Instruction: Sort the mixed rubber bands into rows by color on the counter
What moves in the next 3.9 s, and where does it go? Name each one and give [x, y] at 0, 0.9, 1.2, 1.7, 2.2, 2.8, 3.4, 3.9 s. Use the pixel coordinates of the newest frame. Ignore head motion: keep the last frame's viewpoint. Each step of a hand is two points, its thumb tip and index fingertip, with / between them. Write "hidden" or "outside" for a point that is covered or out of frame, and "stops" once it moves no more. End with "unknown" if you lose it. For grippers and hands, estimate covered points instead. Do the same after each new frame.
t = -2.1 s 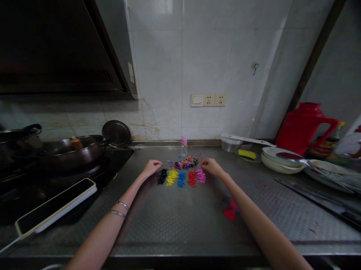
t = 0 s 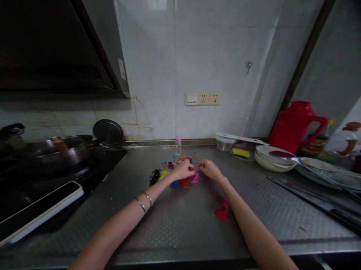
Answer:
yellow rubber band: hidden hidden [192, 161] [192, 158] [194, 155] [165, 165] hidden hidden
left hand: [193, 173]/[195, 172] [159, 157]/[160, 160] [159, 158]/[161, 160] [158, 158]/[160, 161] [158, 159]/[160, 161] [158, 159]/[160, 161] [157, 159]/[160, 162] [160, 161]/[161, 162]
right hand: [202, 168]/[198, 167] [198, 164]/[195, 162] [193, 163]/[192, 162] [193, 159]/[191, 158] [196, 157]/[193, 154] [168, 165]/[164, 162] [174, 165]/[169, 162] [197, 164]/[193, 161]

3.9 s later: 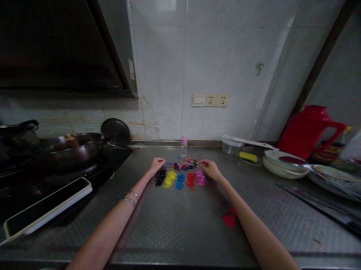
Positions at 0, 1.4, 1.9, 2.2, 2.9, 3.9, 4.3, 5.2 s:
left hand: [166, 161]/[167, 163] [191, 167]/[192, 167] [192, 167]/[195, 165] [167, 159]/[167, 160] [162, 155]/[163, 161] stops
right hand: [203, 166]/[199, 163] [204, 165]/[200, 163] [204, 165]/[201, 163] [203, 165]/[200, 164] [193, 165]/[190, 165] [190, 164]/[188, 163] stops

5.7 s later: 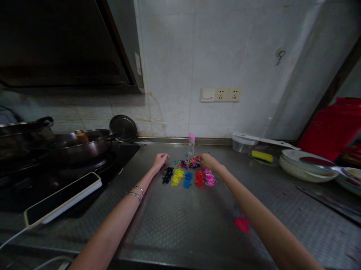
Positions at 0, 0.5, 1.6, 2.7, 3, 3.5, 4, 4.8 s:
blue rubber band: [199, 159] [193, 166] [184, 174] hidden hidden hidden hidden hidden
left hand: [167, 155]/[170, 158] [167, 155]/[170, 159] [167, 155]/[170, 158] [169, 155]/[170, 158] [171, 158]/[171, 158] [180, 166]/[180, 166] [178, 166]/[178, 167] [175, 162]/[176, 163]
right hand: [200, 161]/[195, 158] [194, 166]/[189, 165] [185, 175]/[185, 176] [195, 166]/[194, 169] [202, 166]/[201, 167] [204, 166]/[203, 168] [206, 166]/[205, 169] [207, 168]/[206, 170]

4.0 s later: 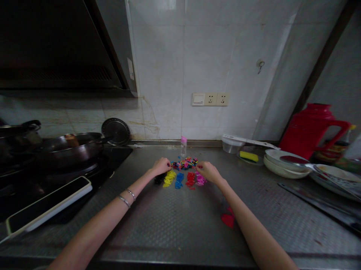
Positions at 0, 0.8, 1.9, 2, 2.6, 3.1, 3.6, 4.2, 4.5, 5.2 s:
left hand: [171, 168]/[171, 168] [167, 165]/[169, 165] [162, 158]/[163, 159] [158, 159]/[160, 159] [157, 160]/[159, 160] [157, 161]/[158, 161] [158, 161]/[160, 160] [169, 164]/[169, 165] [170, 163]/[171, 165] [168, 158]/[169, 159]
right hand: [196, 167]/[196, 170] [198, 169]/[197, 171] [200, 167]/[196, 165] [199, 165]/[195, 163] [195, 168]/[191, 163] [196, 166]/[192, 161] [195, 170]/[190, 169] stops

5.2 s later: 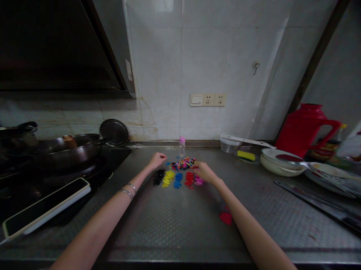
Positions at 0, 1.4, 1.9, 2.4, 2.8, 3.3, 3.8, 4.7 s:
right hand: [195, 170]/[190, 169] [196, 170]/[191, 169] [196, 167]/[192, 164] [192, 167]/[188, 158] [192, 165]/[190, 158] [194, 169]/[188, 163] [198, 166]/[191, 162] [197, 164]/[190, 156]

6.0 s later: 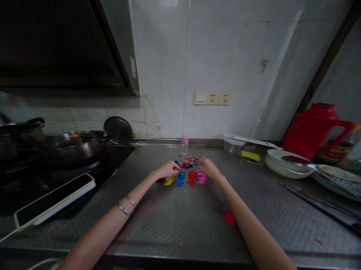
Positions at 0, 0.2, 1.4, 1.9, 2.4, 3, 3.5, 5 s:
black rubber band: hidden hidden [188, 159] [163, 165] hidden hidden hidden hidden
blue rubber band: hidden hidden hidden hidden hidden [189, 159] [181, 166] hidden
left hand: [178, 171]/[182, 172] [172, 167]/[173, 166] [160, 159]/[160, 160] [159, 160]/[160, 160] [166, 163]/[166, 163] [171, 164]/[174, 165] [170, 169]/[173, 170] [163, 161]/[164, 161]
right hand: [200, 165]/[195, 164] [196, 166]/[192, 165] [189, 161]/[184, 158] [167, 167]/[161, 164] [193, 156]/[189, 154] [191, 161]/[187, 160] [183, 167]/[183, 166] [200, 164]/[200, 165]

